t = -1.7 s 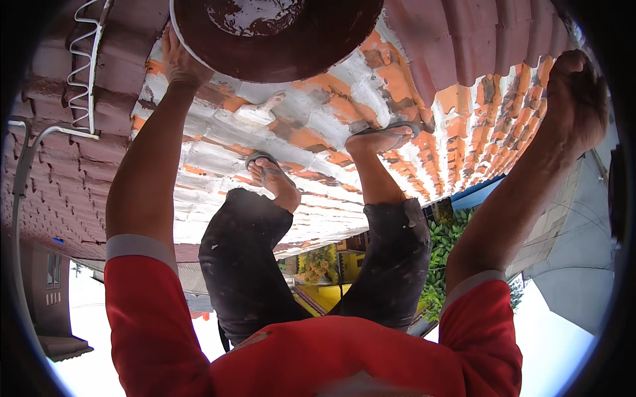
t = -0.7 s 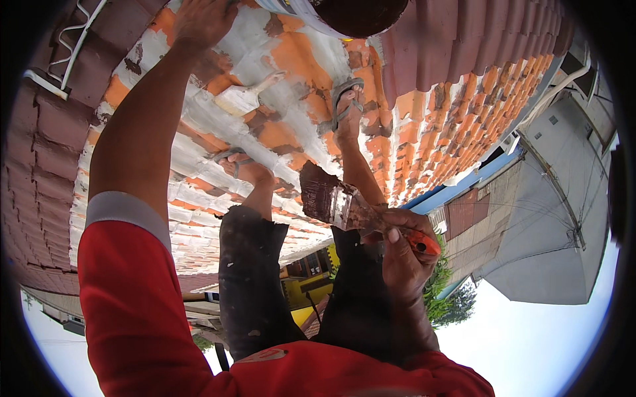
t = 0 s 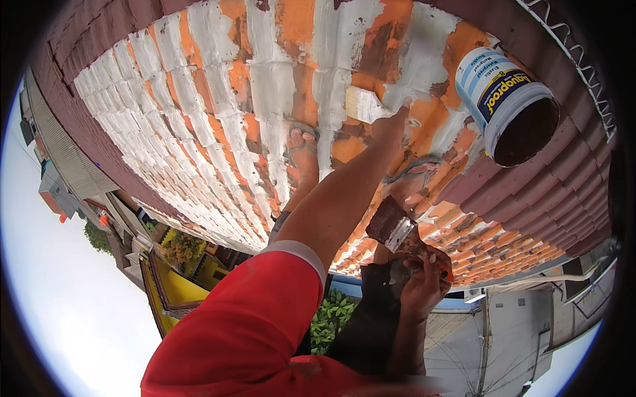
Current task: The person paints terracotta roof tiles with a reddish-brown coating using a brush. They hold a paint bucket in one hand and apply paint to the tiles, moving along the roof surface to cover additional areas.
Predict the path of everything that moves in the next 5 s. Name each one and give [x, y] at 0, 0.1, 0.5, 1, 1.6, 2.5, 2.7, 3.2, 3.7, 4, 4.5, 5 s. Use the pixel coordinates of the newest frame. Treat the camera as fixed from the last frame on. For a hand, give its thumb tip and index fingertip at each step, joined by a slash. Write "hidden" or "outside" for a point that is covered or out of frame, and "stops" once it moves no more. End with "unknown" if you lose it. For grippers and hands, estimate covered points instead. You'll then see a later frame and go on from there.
orange-handled paintbrush with brown bristles: [405, 238] [407, 235] [403, 224] [383, 221] [372, 221] [372, 221] [375, 222] stops
white paintbrush with pale bristles: [369, 106] [367, 105] [275, 108] [239, 138] [218, 13] [229, 75] [232, 92] [234, 119] [242, 123] [241, 144] [253, 170] [245, 169]
left hand: [407, 107]/[400, 122] [402, 107]/[400, 118] [292, 131]/[288, 136] [231, 142]/[228, 147] [223, 32]/[218, 40] [224, 96]/[222, 103] [225, 105]/[222, 110] [230, 135]/[227, 141] [240, 145]/[238, 147] [238, 159]/[237, 163] [251, 183]/[250, 187] [239, 182]/[237, 184]
right hand: [435, 255]/[431, 247] [436, 253]/[433, 246] [428, 241]/[425, 234] [409, 231]/[409, 226] [393, 230]/[393, 225] [394, 229]/[395, 225] [395, 229]/[395, 225] [397, 232]/[397, 228] [397, 230]/[397, 226] [396, 231]/[396, 227] [394, 235]/[395, 229] [398, 231]/[399, 226]

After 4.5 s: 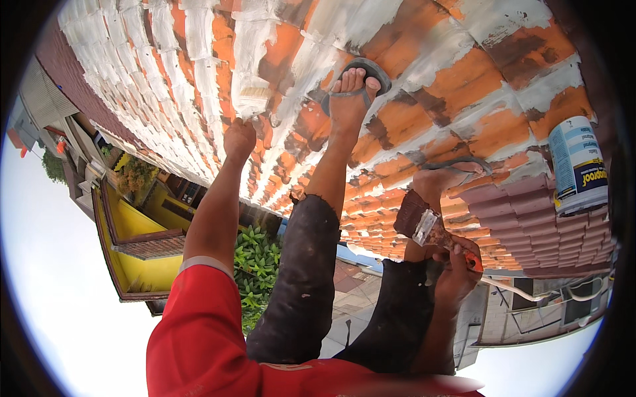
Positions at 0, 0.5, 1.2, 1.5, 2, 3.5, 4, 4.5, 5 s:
Aquaproof paint bucket: [578, 166] [578, 166] [578, 166] [578, 166] [578, 166] [579, 80] [565, 70] [565, 67] [578, 89]
orange-handled paintbrush with brown bristles: [432, 231] [436, 227] [439, 234] [440, 234] [443, 224] [560, 199] [586, 155] [559, 42] [579, 179]
white paintbrush with pale bristles: [249, 102] [240, 98] [253, 130] [254, 94] [249, 19] [521, 110] hidden hidden hidden
left hand: [249, 120]/[243, 124] [233, 116]/[227, 118] [248, 132]/[243, 132] [249, 119]/[243, 120] [247, 47]/[238, 50] unknown
right hand: [456, 246]/[455, 238] [460, 242]/[459, 235] [466, 251]/[464, 240] [466, 250]/[465, 240] [466, 244]/[464, 234] [557, 205]/[558, 198] [586, 165]/[586, 152] [558, 46]/[561, 39] [576, 187]/[577, 179]

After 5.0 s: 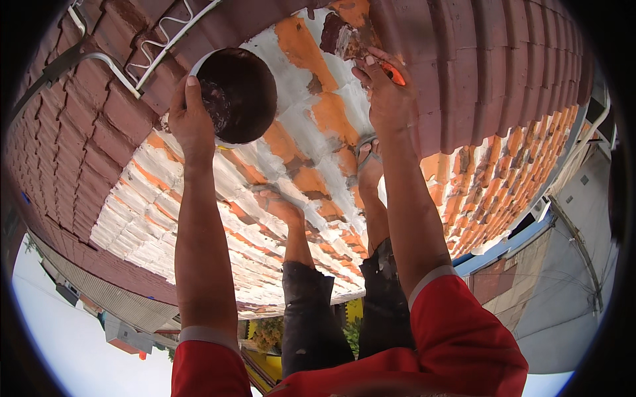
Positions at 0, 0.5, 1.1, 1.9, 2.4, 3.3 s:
orange-handled paintbrush with brown bristles: [358, 50] [330, 23] [324, 22] [323, 29] [341, 15] [352, 56]
left hand: [190, 77]/[192, 75] [182, 86]/[184, 84] [174, 93]/[182, 89] stops
right hand: [364, 58]/[363, 50] [337, 36]/[336, 28] [328, 38]/[325, 30] [326, 48]/[311, 32] [350, 31]/[346, 19] [359, 78]/[355, 70]

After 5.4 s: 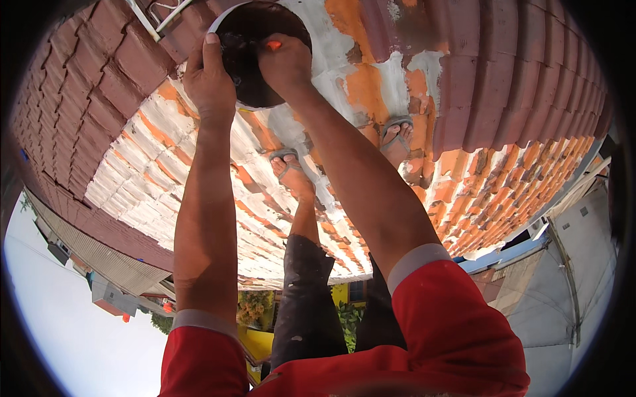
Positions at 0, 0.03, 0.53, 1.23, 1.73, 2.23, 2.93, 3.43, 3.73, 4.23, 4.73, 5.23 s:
Aquaproof paint bucket: [256, 56] [256, 55] [257, 51] [258, 52] [255, 53] [248, 53] [245, 53] [245, 53] [243, 53] [245, 53] stops
orange-handled paintbrush with brown bristles: [264, 46] [264, 48] [406, 36] [409, 1] [406, 58] [408, 78] [417, 34] outside [409, 1] outside [432, 50] [405, 56]
left hand: [209, 32]/[214, 29] [208, 33]/[213, 30] [205, 30]/[211, 31] [203, 33]/[208, 34] [202, 36]/[207, 37] [192, 36]/[204, 38] [185, 38]/[197, 39] stops
right hand: [264, 49]/[266, 44] [263, 51]/[265, 47] [426, 45]/[420, 37] [402, 5]/outside [410, 71]/[410, 62] [412, 83]/[411, 77] [433, 40]/[431, 37] outside [407, 15]/[401, 6] [421, 15]/[414, 0] [434, 67]/[426, 59] [410, 74]/[406, 57]

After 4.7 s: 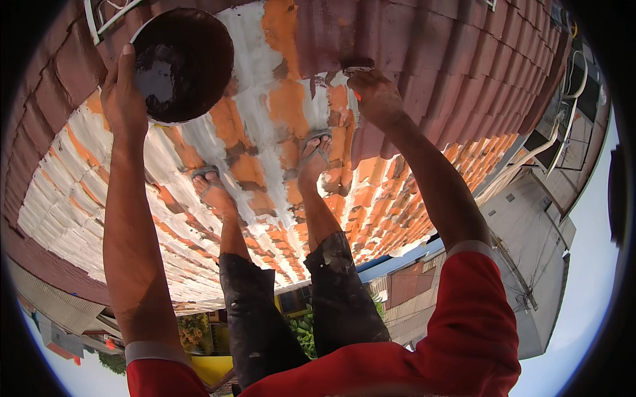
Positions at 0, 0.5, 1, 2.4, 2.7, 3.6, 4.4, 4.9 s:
orange-handled paintbrush with brown bristles: [358, 69] [334, 78] [193, 54] [362, 17] [359, 19] [350, 11] [347, 31] [356, 78]
left hand: [126, 47]/[137, 46] [125, 52]/[137, 52] [137, 44]/[145, 45] [125, 49]/[134, 50] [124, 52]/[134, 51] [131, 61]/[129, 47] [121, 52]/[129, 49] [121, 46]/[133, 47]
right hand: [358, 86]/[351, 79] [337, 95]/[334, 79] [187, 59]/[191, 56] [356, 38]/[354, 30] [353, 39]/[352, 34] [345, 35]/[343, 26] [352, 50]/[345, 41] [355, 91]/[356, 82]

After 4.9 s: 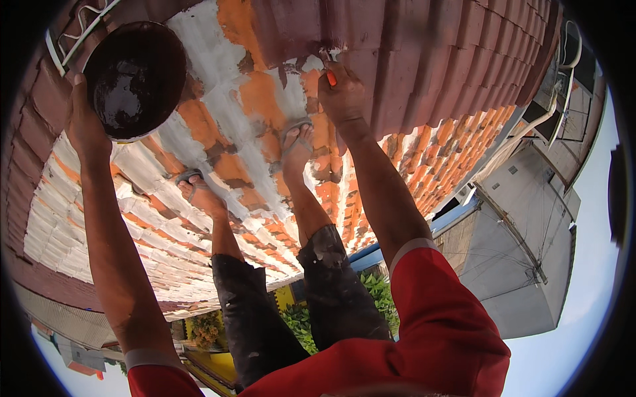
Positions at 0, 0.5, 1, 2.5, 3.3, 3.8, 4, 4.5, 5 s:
Aquaproof paint bucket: [135, 81] [130, 81] [129, 79] [225, 169] [238, 170] [234, 173] stops
orange-handled paintbrush with brown bristles: [327, 60] [340, 58] hidden [295, 76] [300, 92] [331, 143] [287, 173] [238, 169] [312, 87]
left hand: [78, 77]/[93, 73] [76, 74]/[89, 71] [75, 73]/[88, 69] [192, 181]/[187, 165] [201, 171]/[198, 164] [190, 171]/[194, 167] [191, 172]/[196, 167] [193, 170]/[196, 164] [185, 166]/[194, 162]
right hand: [328, 73]/[327, 64] [333, 82]/[333, 68] [345, 2]/outside [294, 89]/[293, 84] [310, 103]/[309, 98] [357, 151]/[350, 141] [302, 175]/[297, 171] [237, 174]/[231, 167] [332, 96]/[326, 91]

